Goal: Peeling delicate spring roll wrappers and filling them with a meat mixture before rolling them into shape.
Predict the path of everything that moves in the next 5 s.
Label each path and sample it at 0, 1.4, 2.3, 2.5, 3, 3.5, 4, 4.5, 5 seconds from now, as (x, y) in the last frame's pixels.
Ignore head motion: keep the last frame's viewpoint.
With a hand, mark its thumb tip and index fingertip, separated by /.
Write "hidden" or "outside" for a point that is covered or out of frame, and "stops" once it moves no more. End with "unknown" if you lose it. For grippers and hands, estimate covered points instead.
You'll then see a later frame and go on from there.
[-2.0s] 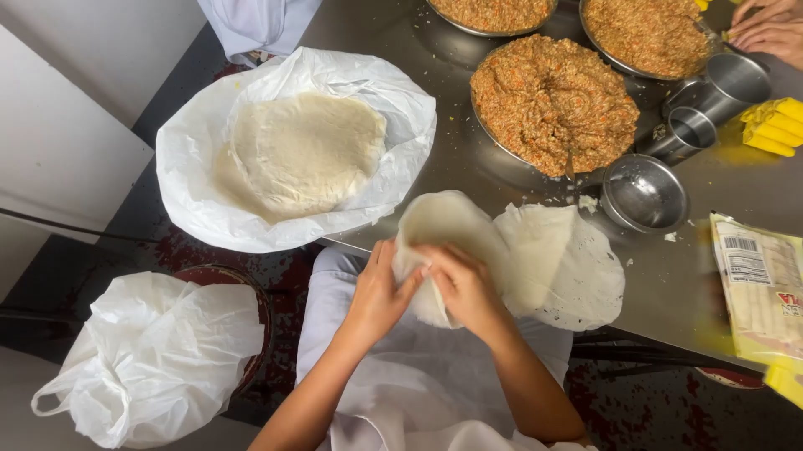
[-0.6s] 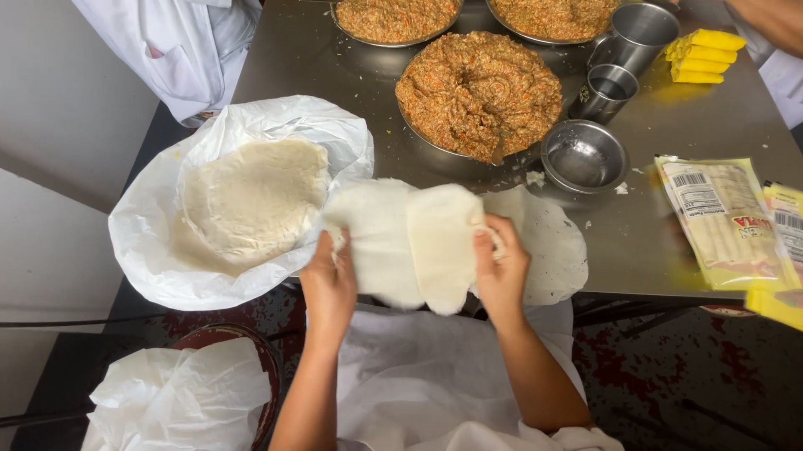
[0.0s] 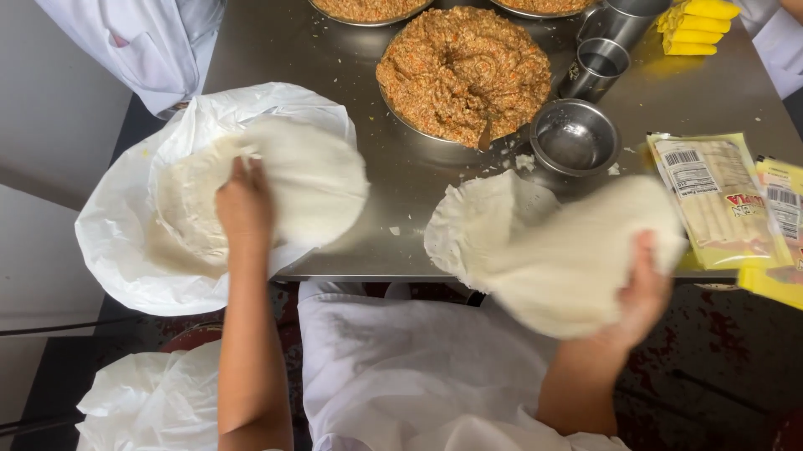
thin round spring roll wrapper: (580, 261) (418, 231) (420, 235) (398, 250) (409, 268) (411, 290) (418, 264) (413, 287) (423, 282)
small stack of spring roll wrappers: (305, 182) (280, 193) stops
left hand: (253, 162)/(253, 171) (373, 266)/(387, 259) (383, 275)/(385, 259) (366, 263)/(372, 255) (378, 281)/(391, 270) (371, 279)/(371, 259) (395, 286)/(386, 249) (384, 293)/(401, 263) (374, 258)/(385, 258)
right hand: (641, 236)/(637, 225) (410, 275)/(403, 265) (422, 271)/(404, 256) (432, 262)/(418, 256) (440, 257)/(423, 249) (438, 266)/(426, 255) (416, 277)/(397, 260) (438, 268)/(427, 261) (460, 243)/(450, 227)

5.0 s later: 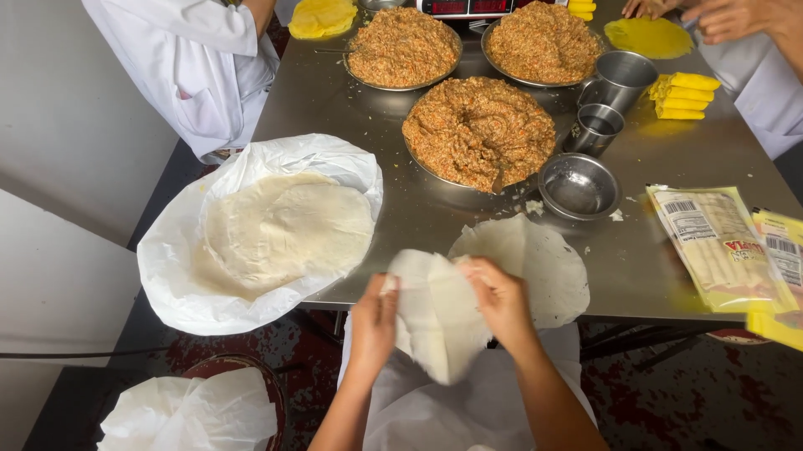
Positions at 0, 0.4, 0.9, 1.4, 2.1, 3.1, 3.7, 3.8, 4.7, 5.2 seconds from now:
thin round spring roll wrapper: (437, 313) (475, 272) (513, 270) (479, 260) hidden hidden hidden hidden hidden hidden
thin round spring roll wrapper: hidden (352, 287) (253, 279) (305, 220) (481, 273) (429, 259) (423, 275) (410, 272) (402, 275) (409, 267)
left hand: (392, 286)/(401, 287) (292, 278)/(300, 265) (206, 272)/(215, 254) (376, 236)/(343, 199) (414, 247)/(402, 222) (377, 303)/(390, 306) (399, 320)/(401, 306) (418, 330)/(406, 315) (381, 321)/(392, 322) (400, 318)/(412, 323)
right hand: (472, 276)/(462, 262) (531, 247)/(526, 257) (564, 259)/(568, 261) (544, 254)/(566, 232) (507, 258)/(512, 238) (417, 305)/(411, 301) (427, 316)/(413, 313) (420, 308)/(410, 300) (398, 312)/(393, 312) (403, 319)/(410, 311)

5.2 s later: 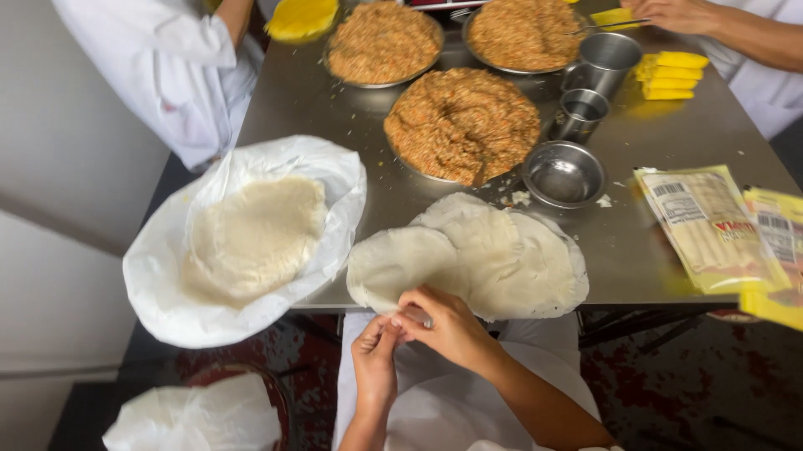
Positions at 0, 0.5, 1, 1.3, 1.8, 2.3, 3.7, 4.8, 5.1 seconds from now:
thin round spring roll wrapper: (401, 267) (403, 268) (401, 272) (399, 276) (419, 295) (408, 318) (463, 252) hidden hidden
thin round spring roll wrapper: hidden hidden hidden hidden hidden hidden hidden (187, 190) (294, 268)
left hand: (397, 318)/(409, 322) (391, 310)/(398, 315) (405, 316)/(405, 323) (388, 317)/(394, 311) (398, 316)/(412, 296) (378, 303)/(389, 289) (374, 266)/(378, 223) (160, 199)/(172, 190) (275, 227)/(300, 229)
right hand: (399, 319)/(405, 311) (406, 311)/(413, 302) (420, 308)/(414, 306) (425, 302)/(419, 296) (425, 301)/(406, 271) (414, 287)/(402, 283) (560, 254)/(571, 230) (426, 280)/(405, 270) (379, 275)/(367, 244)

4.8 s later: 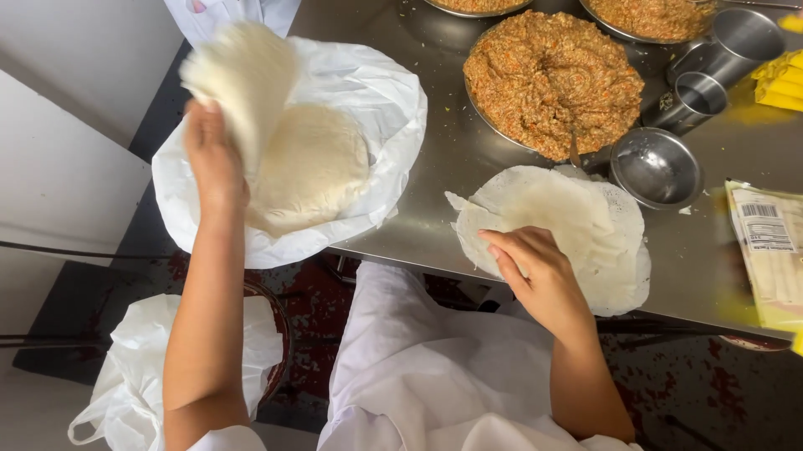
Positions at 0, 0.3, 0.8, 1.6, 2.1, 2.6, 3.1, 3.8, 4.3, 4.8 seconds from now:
thin round spring roll wrapper: (245, 88) (370, 211) (475, 256) (491, 257) (483, 284) (436, 293) (529, 147) (463, 254) (454, 263) (443, 283)
small stack of spring roll wrappers: hidden hidden hidden hidden hidden hidden (272, 358) (316, 155) stops
left hand: (215, 91)/(225, 83) (362, 158)/(383, 167) (398, 238)/(430, 238) (439, 288)/(444, 278) (415, 279)/(430, 258) (353, 235)/(366, 236) (250, 309)/(263, 302) (393, 248)/(412, 230) (433, 284)/(435, 278) (427, 285)/(424, 276)
right hand: (499, 252)/(481, 237) (454, 237)/(436, 197) (512, 275)/(488, 277) (477, 282)/(481, 278) (528, 266)/(516, 251) (495, 243)/(490, 235) (531, 167)/(536, 145) (437, 276)/(432, 266) (442, 281)/(434, 268) (439, 287)/(435, 277)

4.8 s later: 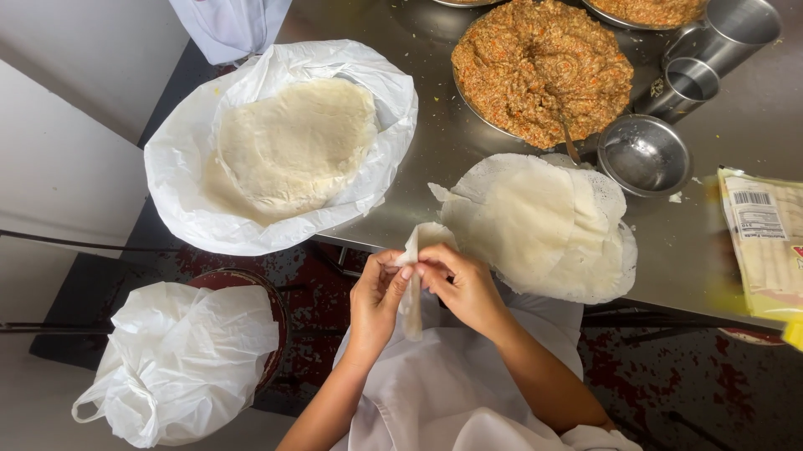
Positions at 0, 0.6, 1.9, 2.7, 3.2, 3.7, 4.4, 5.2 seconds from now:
thin round spring roll wrapper: (424, 266) (404, 215) (417, 261) (424, 277) (433, 277) (352, 243) (438, 201) (431, 205)
thin round spring roll wrapper: hidden hidden hidden hidden hidden (671, 283) (544, 214) (544, 214)
left hand: (408, 267)/(406, 258) (399, 234)/(388, 218) (410, 258)/(420, 239) (412, 272)/(420, 256) (390, 254)/(400, 256) (332, 234)/(339, 222) (385, 234)/(382, 214) (398, 247)/(392, 218)
right hand: (421, 269)/(417, 259) (425, 222)/(411, 219) (431, 258)/(424, 221) (435, 283)/(436, 240) (488, 242)/(479, 238) (713, 277)/(691, 232) (400, 254)/(400, 234) (406, 250)/(401, 237)

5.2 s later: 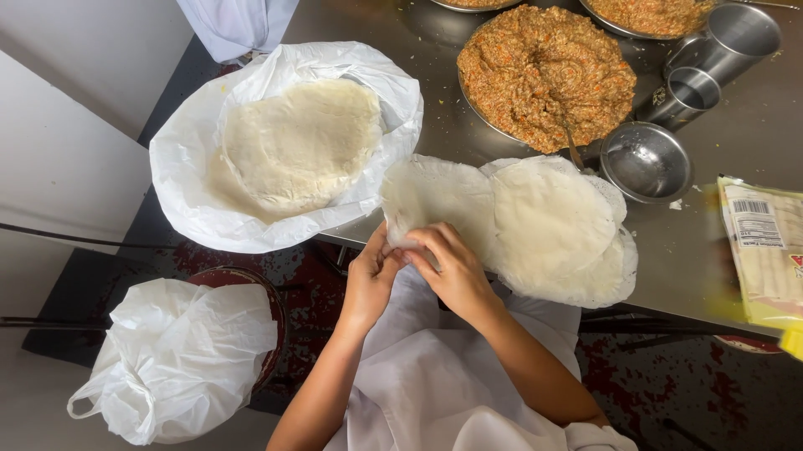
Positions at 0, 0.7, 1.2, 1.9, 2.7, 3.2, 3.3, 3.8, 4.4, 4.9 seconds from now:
pile of peeled spring roll wrappers: (558, 232) (558, 232) (558, 232) (558, 232) (558, 232) (558, 232) (558, 232) (600, 231) (584, 277) (333, 146)
thin round spring roll wrapper: (435, 207) (431, 203) (422, 220) (421, 237) (421, 260) (544, 245) (567, 261) (738, 309) (788, 333) (647, 286)
thin round spring roll wrapper: hidden hidden hidden hidden hidden (402, 248) (398, 262) (548, 229) hidden hidden
left hand: (402, 249)/(396, 219) (396, 255)/(377, 222) (406, 253)/(401, 242) (392, 252)/(378, 230) (410, 261)/(402, 231) (345, 219)/(361, 223) (337, 220)/(351, 219) (514, 196)/(499, 176) (556, 277)/(549, 231) (433, 223)/(419, 180)
right hand: (410, 252)/(406, 239) (419, 235)/(417, 241) (424, 239)/(401, 236) (410, 237)/(404, 238) (421, 251)/(409, 229) (613, 206)/(584, 196) (651, 235)/(616, 219) outside/(802, 278) outside (676, 286)/(663, 298)

